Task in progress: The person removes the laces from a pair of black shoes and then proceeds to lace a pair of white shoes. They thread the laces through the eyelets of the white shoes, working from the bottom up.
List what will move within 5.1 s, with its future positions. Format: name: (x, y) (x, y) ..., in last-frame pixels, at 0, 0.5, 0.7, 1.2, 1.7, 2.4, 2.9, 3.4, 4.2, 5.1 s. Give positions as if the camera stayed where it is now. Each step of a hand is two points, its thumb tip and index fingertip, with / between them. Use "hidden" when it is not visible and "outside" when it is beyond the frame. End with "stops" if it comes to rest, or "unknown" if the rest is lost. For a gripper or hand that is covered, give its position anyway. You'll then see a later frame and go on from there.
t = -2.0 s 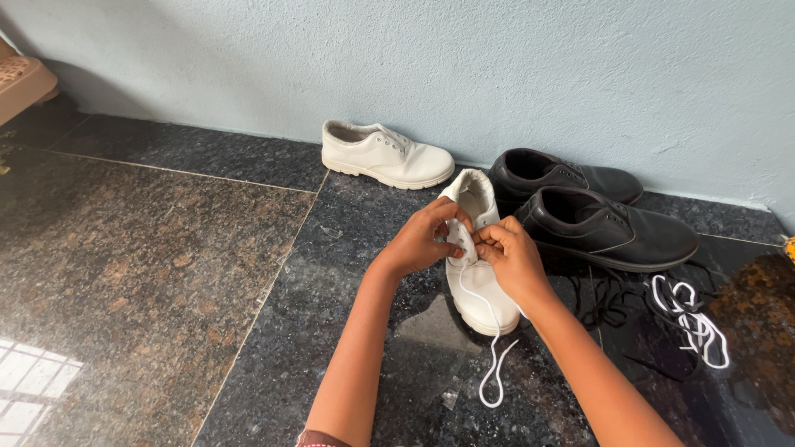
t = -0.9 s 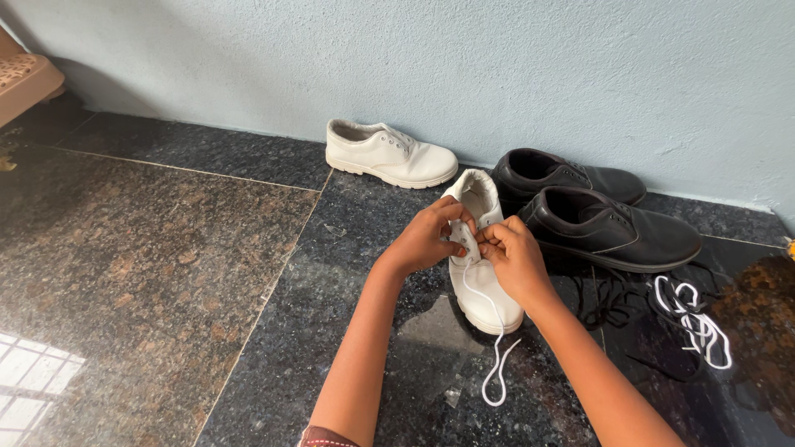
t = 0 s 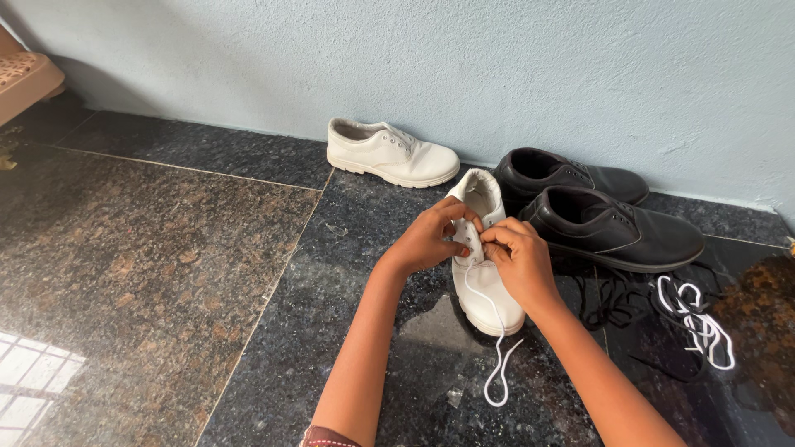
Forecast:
white shoelace: (468, 281) (469, 279) (469, 278) (469, 276) (471, 274) (480, 257) (470, 244) (477, 253) (487, 254) (475, 279)
left hand: (468, 257)/(477, 228) (466, 256)/(481, 225) (467, 256)/(479, 226) (467, 255)/(476, 226) (470, 253)/(479, 214) (458, 178)/(467, 177) (260, 124)/(267, 110) (444, 186)/(449, 158) (461, 201)/(469, 171) (486, 213)/(485, 212)
right hand: (484, 246)/(482, 239) (487, 249)/(493, 225) (489, 254)/(490, 225) (487, 249)/(482, 206) (474, 256)/(479, 234) (501, 221)/(502, 215) (483, 289)/(494, 277) (496, 241)/(490, 235) (582, 209)/(570, 195) (499, 236)/(495, 215)

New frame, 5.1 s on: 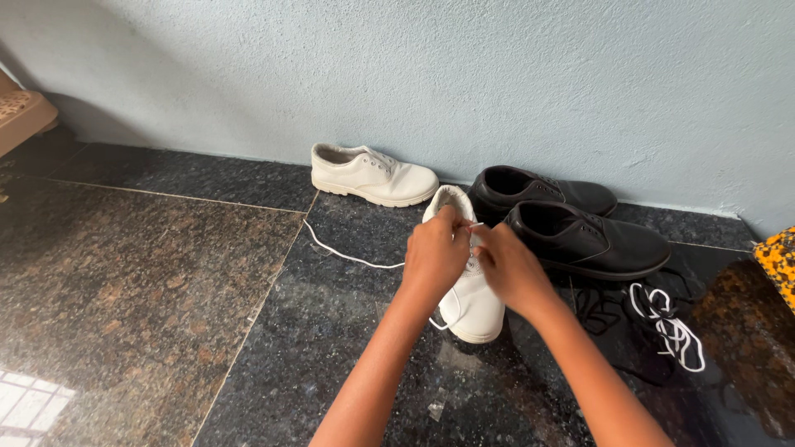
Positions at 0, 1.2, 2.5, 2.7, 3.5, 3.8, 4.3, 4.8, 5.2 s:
white shoelace: (456, 292) (454, 310) (472, 271) (466, 270) (486, 254) (482, 253) (486, 279) (479, 271) (477, 271)
left hand: (462, 228)/(462, 228) (462, 256)/(463, 254) (460, 254)/(468, 256) (447, 245)/(459, 231) (478, 194)/(478, 189) (489, 203)/(486, 198) (476, 224)/(475, 218) (447, 246)/(456, 225) (449, 254)/(458, 238)
right hand: (477, 249)/(472, 230) (485, 249)/(483, 242) (483, 266)/(484, 258) (501, 245)/(504, 243) (500, 243)/(489, 239) (514, 232)/(493, 211) (543, 206)/(529, 196) (483, 239)/(479, 234) (479, 250)/(475, 240)

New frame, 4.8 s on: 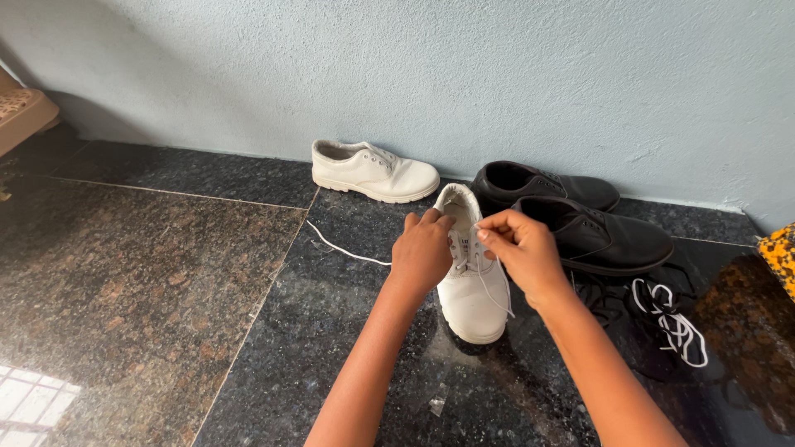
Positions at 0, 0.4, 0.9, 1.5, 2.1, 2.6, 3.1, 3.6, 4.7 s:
white shoelace: (476, 266) (474, 266) (461, 268) (461, 268) (461, 268) (456, 253) (451, 252) (433, 246) (471, 252)
left hand: (444, 242)/(453, 220) (446, 249)/(455, 233) (449, 253)/(459, 235) (449, 252)/(460, 232) (452, 255)/(443, 250) (412, 183)/(413, 185) (365, 152)/(374, 158) (333, 153)/(337, 158) (401, 189)/(416, 174)
right hand: (480, 233)/(476, 228) (476, 245)/(472, 235) (466, 255)/(466, 246) (464, 255)/(461, 248) (467, 253)/(465, 248) (476, 236)/(467, 229) (472, 234)/(471, 231) (438, 266)/(444, 255) (514, 216)/(512, 204)

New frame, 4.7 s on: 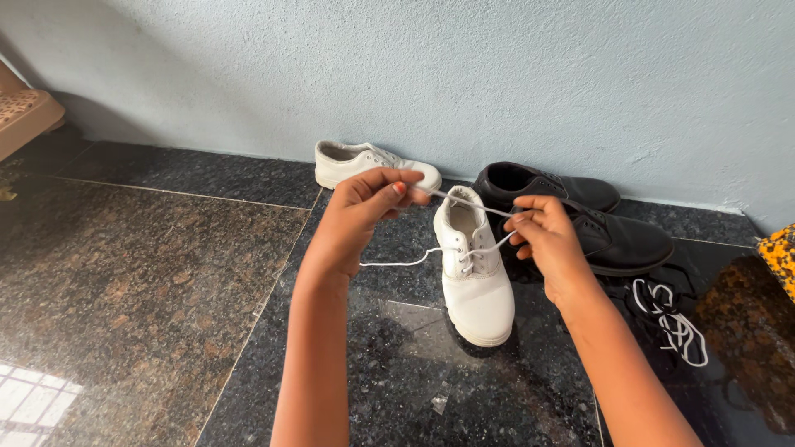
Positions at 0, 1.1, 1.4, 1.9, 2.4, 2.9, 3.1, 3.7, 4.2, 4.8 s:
white shoelace: (475, 253) (473, 268) (473, 272) (487, 268) (488, 265) (483, 267) (483, 266) (483, 265) stops
left hand: (405, 190)/(420, 175) (501, 233)/(508, 253) (487, 235)/(488, 236) (476, 250)/(486, 243) (474, 251)/(474, 236) (469, 251)/(472, 228) (468, 250)/(474, 225) (469, 252)/(468, 222) (466, 250)/(473, 225) (492, 241)/(487, 234)
right hand: (518, 218)/(516, 205) (480, 242)/(479, 240) (477, 249)/(480, 239) (489, 241)/(497, 226) (491, 242)/(500, 228) (491, 249)/(487, 240) (490, 256)/(487, 246) (486, 255)/(488, 249) (486, 255)/(488, 249) (508, 226)/(504, 228)

